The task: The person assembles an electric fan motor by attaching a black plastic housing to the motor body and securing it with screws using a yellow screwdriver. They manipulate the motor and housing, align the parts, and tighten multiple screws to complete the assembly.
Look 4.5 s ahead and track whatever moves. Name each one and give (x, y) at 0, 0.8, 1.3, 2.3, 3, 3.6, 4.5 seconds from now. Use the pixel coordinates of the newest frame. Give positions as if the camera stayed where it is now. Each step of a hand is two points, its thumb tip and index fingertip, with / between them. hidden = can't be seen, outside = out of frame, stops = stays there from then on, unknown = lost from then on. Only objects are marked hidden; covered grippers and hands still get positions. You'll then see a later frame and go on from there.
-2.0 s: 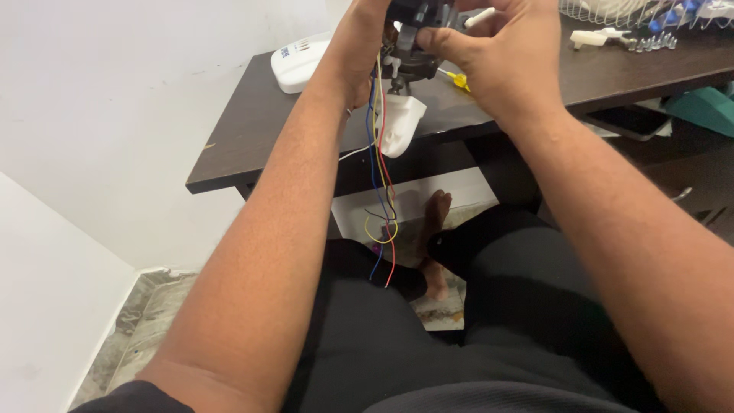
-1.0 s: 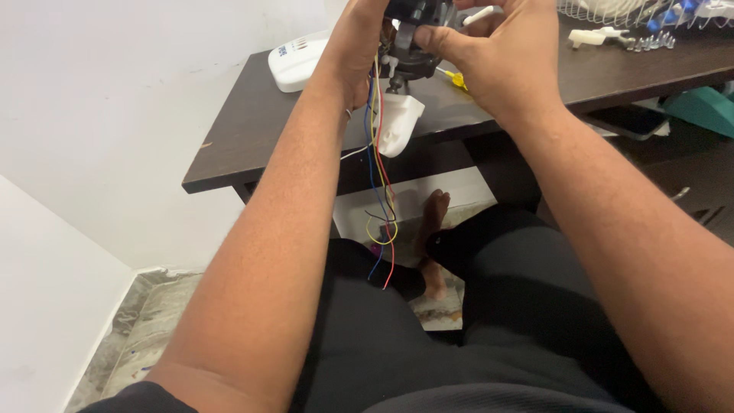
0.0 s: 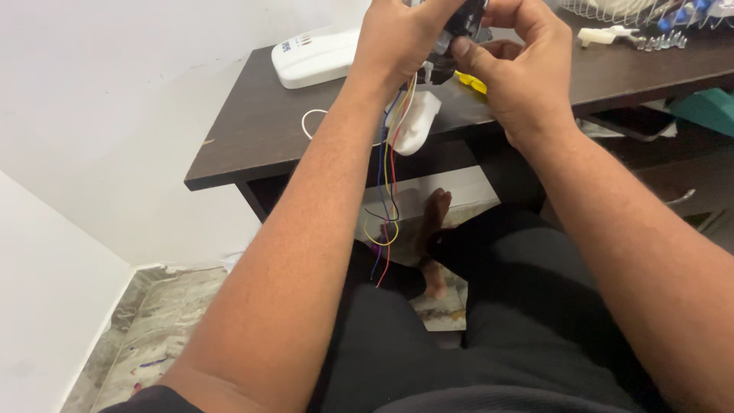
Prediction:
fan motor with black housing and wires: (442, 52) (400, 37) (399, 41) (423, 37) (423, 37) (423, 38) (413, 33)
small metal screw: hidden hidden hidden hidden hidden (649, 47) (526, 3)
left hand: outside/(445, 20) outside outside outside outside outside outside
right hand: (457, 46)/(474, 21) (525, 16)/(523, 21) (702, 47)/(723, 26) (657, 59)/(667, 43) (659, 56)/(663, 47) (659, 57)/(662, 49) outside/(554, 8)

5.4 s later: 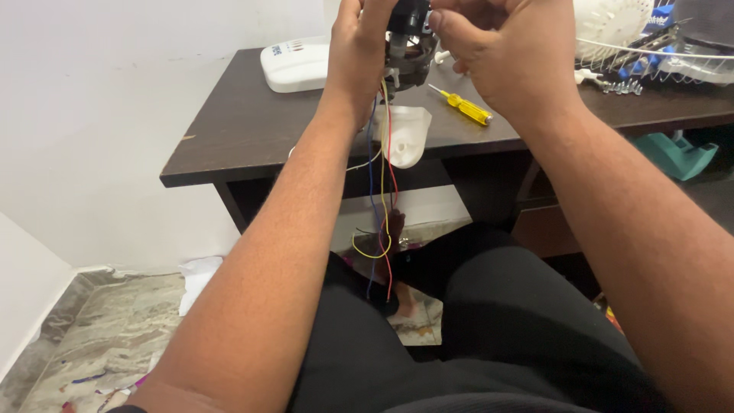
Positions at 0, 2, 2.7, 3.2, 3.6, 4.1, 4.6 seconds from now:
small metal screw: (430, 15) hidden hidden hidden hidden hidden (439, 39)
left hand: outside/(400, 7) outside/(393, 31) outside/(392, 29) outside/(403, 33) outside/(402, 38) stops
right hand: (433, 16)/(440, 14) (430, 26)/(443, 21) (433, 27)/(437, 41) (440, 21)/(448, 20) (441, 38)/(443, 31) (433, 34)/(441, 25) (442, 50)/(449, 44)

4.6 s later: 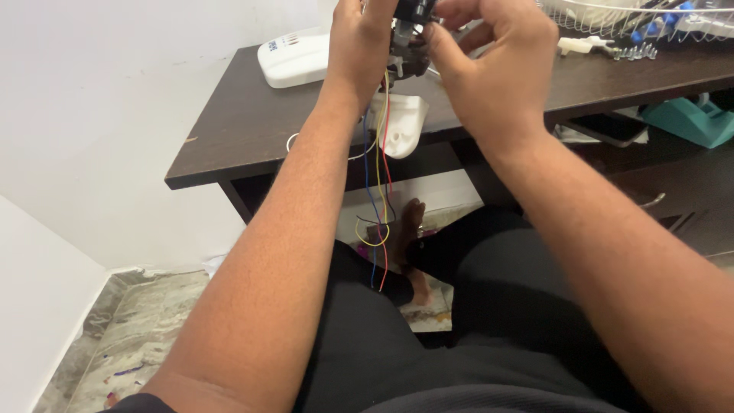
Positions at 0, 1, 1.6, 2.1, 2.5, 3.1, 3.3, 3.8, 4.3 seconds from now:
fan motor with black housing and wires: (408, 48) (405, 27) (410, 14) (420, 31) (421, 24) (407, 29) stops
yellow screwdriver: (465, 73) (484, 62) (507, 63) outside outside outside outside outside outside
left hand: outside/(394, 21) outside outside outside outside outside outside stops
right hand: (437, 31)/(444, 24) (483, 70)/(506, 65) (483, 81)/(489, 61) outside outside outside outside outside outside

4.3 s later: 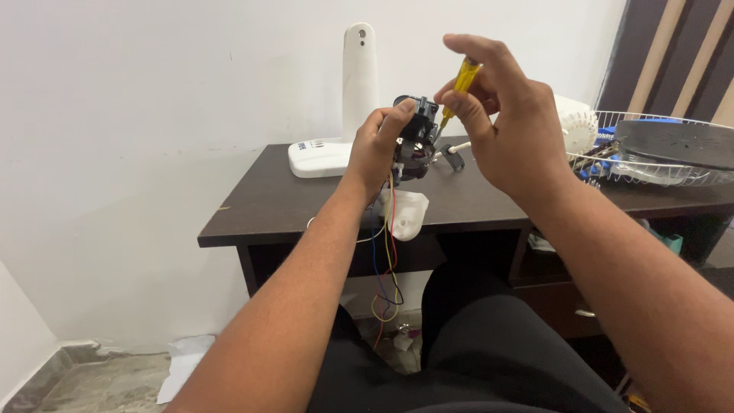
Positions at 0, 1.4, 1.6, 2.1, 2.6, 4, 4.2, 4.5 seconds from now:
yellow screwdriver: (459, 89) (474, 96) (479, 107) (493, 124) (490, 134) (454, 109) (465, 104) (457, 99)
left hand: (407, 103)/(411, 120) (427, 113)/(418, 127) (428, 114)/(417, 126) (429, 115)/(415, 127) (431, 118)/(412, 128) (405, 109)/(400, 120) (410, 117)/(396, 116) (419, 134)/(397, 117)
right hand: (445, 92)/(456, 42) (467, 81)/(473, 46) (471, 89)/(488, 80) (492, 127)/(510, 117) (489, 134)/(509, 120) (447, 97)/(475, 99) (462, 121)/(467, 97) (453, 114)/(468, 101)

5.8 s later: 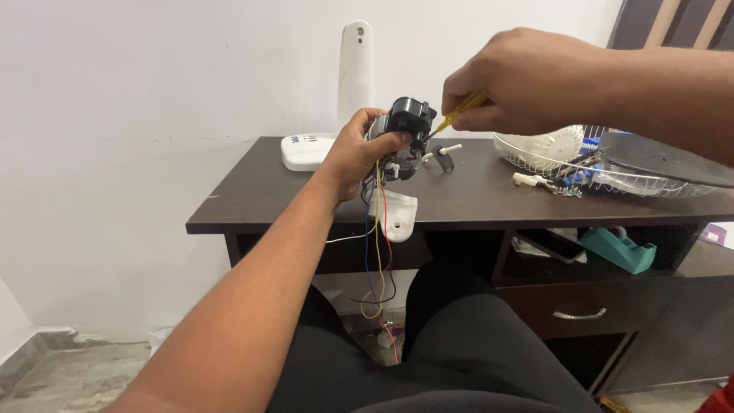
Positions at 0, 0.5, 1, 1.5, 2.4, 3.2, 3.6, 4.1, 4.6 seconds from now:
fan motor with black housing and wires: (399, 147) (400, 149) (431, 173) (418, 176) (415, 186) (419, 188) stops
yellow screwdriver: (456, 114) (450, 134) (456, 172) (461, 206) (453, 217) (456, 212) (464, 224) (450, 210) (458, 218)
left hand: (406, 138)/(394, 117) (406, 141)/(394, 119) (436, 184)/(428, 148) (476, 128)/(436, 148) (472, 194)/(427, 179) (465, 183)/(430, 175) (464, 180)/(427, 173) stops
right hand: (459, 123)/(460, 111) (462, 134)/(468, 132) (468, 191)/(479, 200) (468, 211)/(474, 204) (457, 220)/(475, 222) (460, 215)/(462, 213) (465, 214)/(460, 230) (456, 211)/(462, 220) (466, 207)/(455, 223)

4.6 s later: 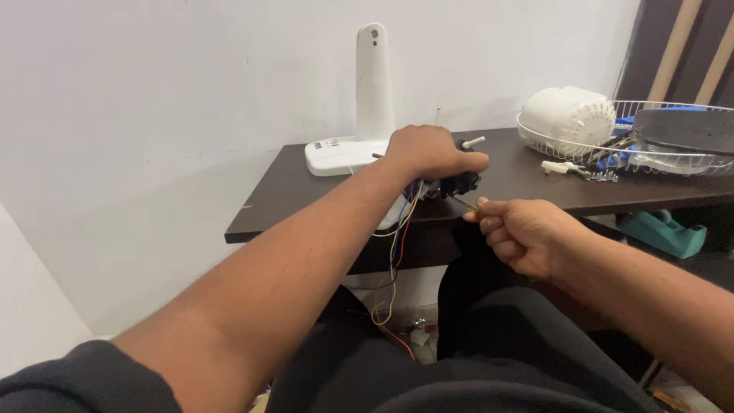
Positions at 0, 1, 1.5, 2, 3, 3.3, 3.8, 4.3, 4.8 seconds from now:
fan motor with black housing and wires: (439, 184) (433, 167) (433, 167) (433, 167) (433, 167) (433, 167) (433, 167) (436, 175) (417, 172)
yellow screwdriver: (476, 210) (636, 207) (619, 218) (606, 227) (579, 317) (576, 316) hidden hidden hidden
left hand: (480, 167)/(440, 165) (588, 306)/(548, 278) (580, 362)/(561, 342) (577, 371)/(559, 356) (367, 351)/(315, 321) (354, 342)/(278, 347) (379, 343)/(343, 337) (487, 174)/(430, 115) (461, 162)/(415, 161)
right hand: (483, 198)/(473, 214) (637, 174)/(593, 194) (577, 267)/(577, 271) (560, 290)/(573, 281) (533, 344)/(576, 335) (529, 341)/(573, 341) (529, 330)/(554, 345) (542, 326)/(550, 340) (558, 328)/(551, 335)

